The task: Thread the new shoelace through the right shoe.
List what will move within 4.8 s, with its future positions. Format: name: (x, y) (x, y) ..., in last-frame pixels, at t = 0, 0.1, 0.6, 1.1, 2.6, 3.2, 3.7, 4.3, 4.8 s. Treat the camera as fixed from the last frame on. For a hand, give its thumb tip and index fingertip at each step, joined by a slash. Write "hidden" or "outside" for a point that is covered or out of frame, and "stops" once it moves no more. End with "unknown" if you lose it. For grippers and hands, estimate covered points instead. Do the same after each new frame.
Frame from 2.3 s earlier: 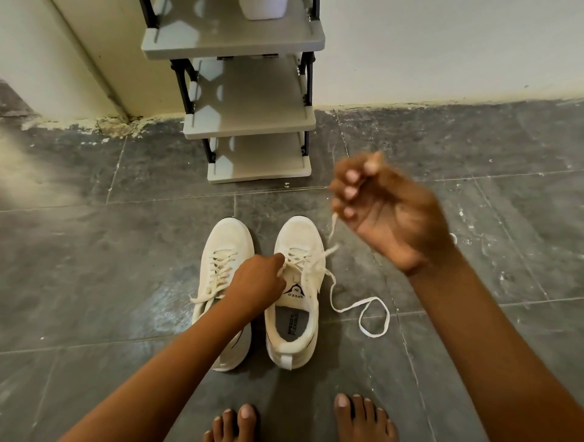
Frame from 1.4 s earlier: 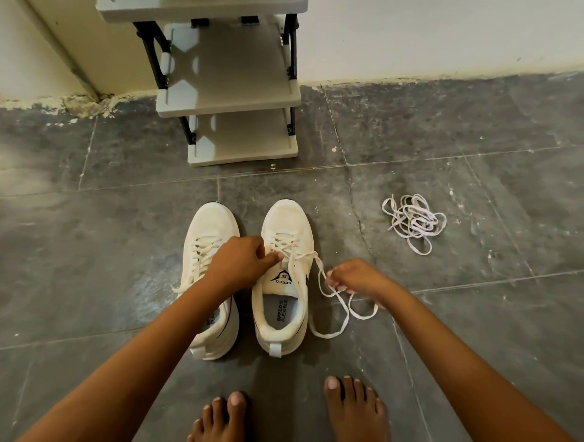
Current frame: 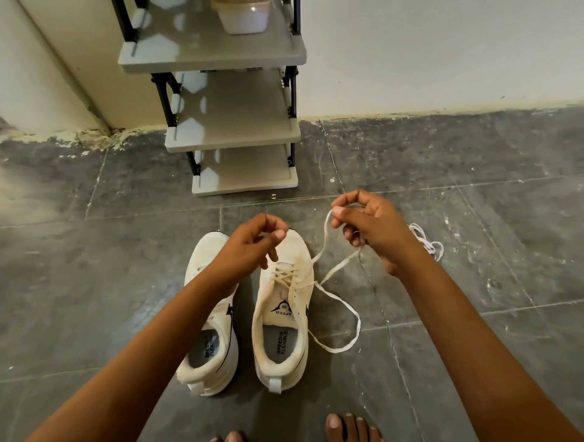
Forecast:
white flat shoelace: (319, 278) (316, 280) (297, 278) (302, 282) (289, 284) (288, 283) (287, 280) (274, 277) (286, 285)
left hand: (284, 232)/(290, 228) (304, 243)/(304, 215) (233, 246)/(239, 256) (262, 254)/(262, 255) (258, 288)/(266, 288) (264, 278)/(268, 281) (269, 267)/(261, 269) (237, 206)/(246, 210) (268, 273)/(281, 274)
right hand: (332, 210)/(333, 207) (320, 220)/(319, 219) (346, 214)/(328, 209) (315, 224)/(306, 221) (277, 283)/(275, 286) (274, 297)/(297, 263) (270, 303)/(297, 258) (271, 305)/(293, 261) (297, 298)/(301, 300)

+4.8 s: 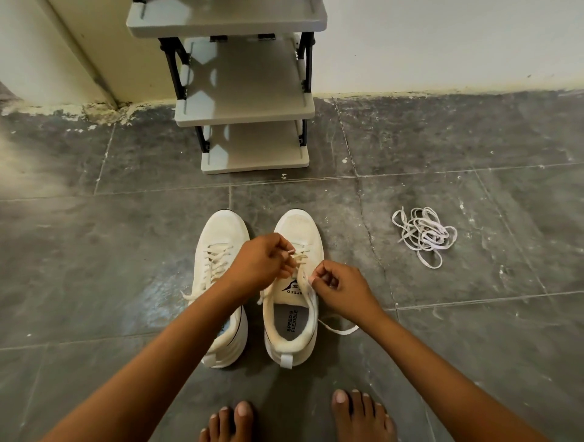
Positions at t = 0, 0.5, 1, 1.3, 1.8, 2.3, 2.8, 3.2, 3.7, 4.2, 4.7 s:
white flat shoelace: (297, 264) (304, 267) (307, 270) (308, 271) (311, 268) (309, 273) (319, 279) (317, 275) (325, 273) (324, 274) (326, 280)
left hand: (279, 251)/(292, 253) (292, 259)/(299, 260) (299, 270)/(302, 255) (303, 269)/(304, 258) (304, 267)/(306, 258) (286, 306)/(278, 276) (286, 299)/(273, 266) (292, 280)/(283, 253) (291, 297)/(278, 276) (299, 295)/(279, 276) (298, 294)/(280, 275)
right hand: (308, 277)/(311, 279) (312, 277)/(309, 279) (316, 277)/(310, 278) (316, 274)/(309, 276) (316, 274)/(312, 274) (338, 252)/(330, 258) (322, 249)/(328, 256) (325, 256)/(324, 269) (335, 208)/(332, 228) (343, 236)/(341, 238) (353, 292)/(354, 280)

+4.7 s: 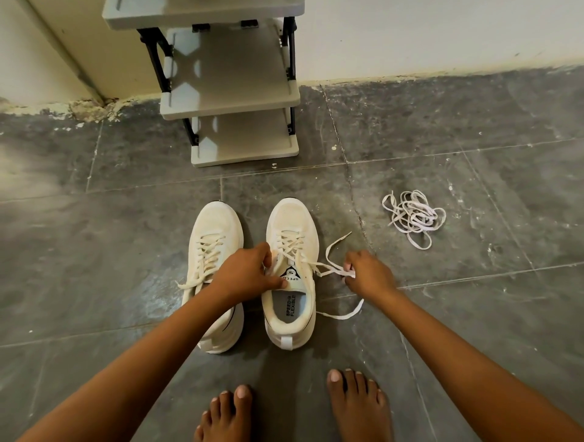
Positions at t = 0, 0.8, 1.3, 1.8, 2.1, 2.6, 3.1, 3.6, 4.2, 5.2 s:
white flat shoelace: (318, 266) (317, 270) (318, 258) (303, 244) (301, 244) (291, 255) (286, 245) (289, 247) stops
left hand: (289, 279)/(272, 262) (290, 280)/(271, 262) (292, 270)/(273, 254) (309, 222)/(315, 217) (261, 227)/(273, 232) (268, 228)/(276, 225) (281, 257)/(270, 234) (264, 260)/(273, 260) (266, 257)/(274, 253) (257, 215)/(256, 221)
right hand: (346, 276)/(346, 264) (329, 266)/(331, 273) (340, 204)/(341, 199) (305, 196)/(294, 162) (327, 182)/(333, 158) (265, 232)/(255, 231) (285, 245)/(281, 254) (289, 259)/(284, 263) (283, 256)/(283, 262) (276, 277)/(304, 234)

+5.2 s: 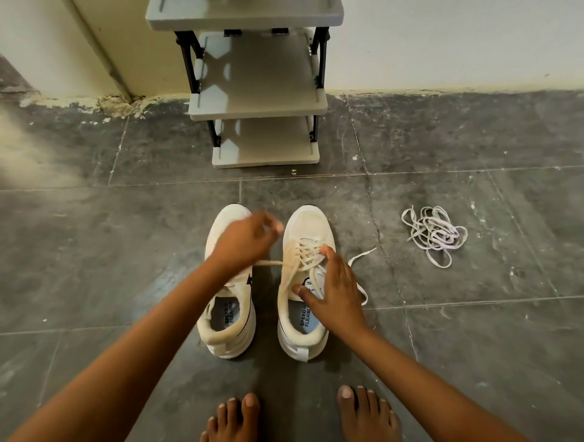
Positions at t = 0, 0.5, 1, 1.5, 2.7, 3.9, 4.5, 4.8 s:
white flat shoelace: (308, 258) (304, 256) (314, 258) (315, 255) (315, 251) (324, 266) (321, 266) (328, 273)
left hand: (278, 221)/(277, 227) (253, 172)/(264, 181) (307, 254)/(311, 252) (316, 267)/(314, 264) (318, 266)/(320, 265) (305, 282)/(292, 264) (301, 270)/(292, 265) (303, 272)/(294, 264)
right hand: (292, 285)/(322, 244) (293, 283)/(322, 243) (313, 281)/(322, 279) (324, 282)/(321, 277) (330, 278)/(319, 274) (362, 372)/(360, 373) (328, 270)/(330, 274) (344, 285)/(347, 295)

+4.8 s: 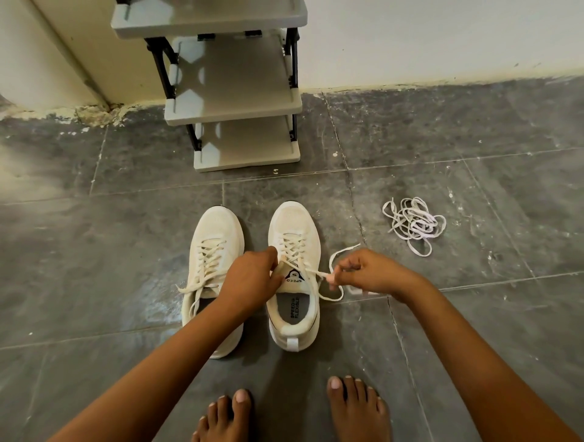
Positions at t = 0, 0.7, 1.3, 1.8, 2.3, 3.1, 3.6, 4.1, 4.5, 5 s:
white flat shoelace: (308, 268) (311, 272) (304, 265) (292, 255) (291, 254) (290, 255) (291, 255) (293, 261) (289, 257) (286, 253)
left hand: (286, 269)/(276, 261) (291, 276)/(277, 266) (283, 266)/(278, 266) (271, 269)/(276, 268) (271, 269)/(274, 268) (272, 268)/(274, 266) (271, 267)/(277, 266) (282, 263)/(286, 267) (173, 144)/(178, 155) (218, 182)/(227, 199)
right hand: (325, 278)/(328, 287) (328, 255)/(340, 262) (314, 215)/(307, 215) (285, 265)/(287, 267) (286, 269)/(287, 273) (280, 266)/(285, 269) (280, 267)/(282, 269) (280, 286)/(304, 246) (286, 291)/(310, 243) (286, 288)/(306, 250)

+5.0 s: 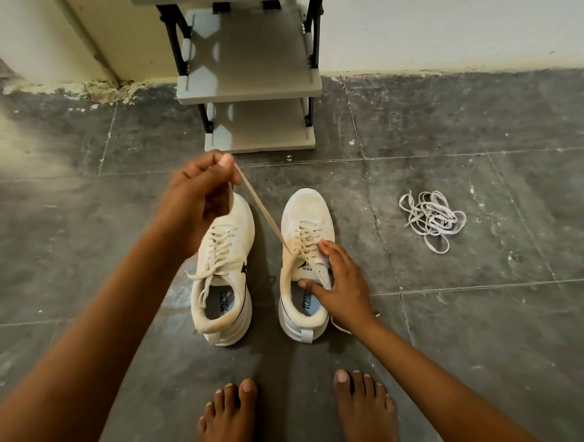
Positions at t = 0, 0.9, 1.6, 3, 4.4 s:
white flat shoelace: (304, 244) (310, 247) (309, 244) (308, 246) (326, 253)
left hand: (234, 165)/(244, 184) (314, 264)/(315, 273) (313, 260)/(311, 263) (315, 266)/(319, 267) (299, 298)/(313, 293)
right hand: (298, 279)/(319, 241) (322, 269)/(322, 268) (320, 273)/(323, 269) (325, 262)/(323, 265) (351, 334)/(351, 335)

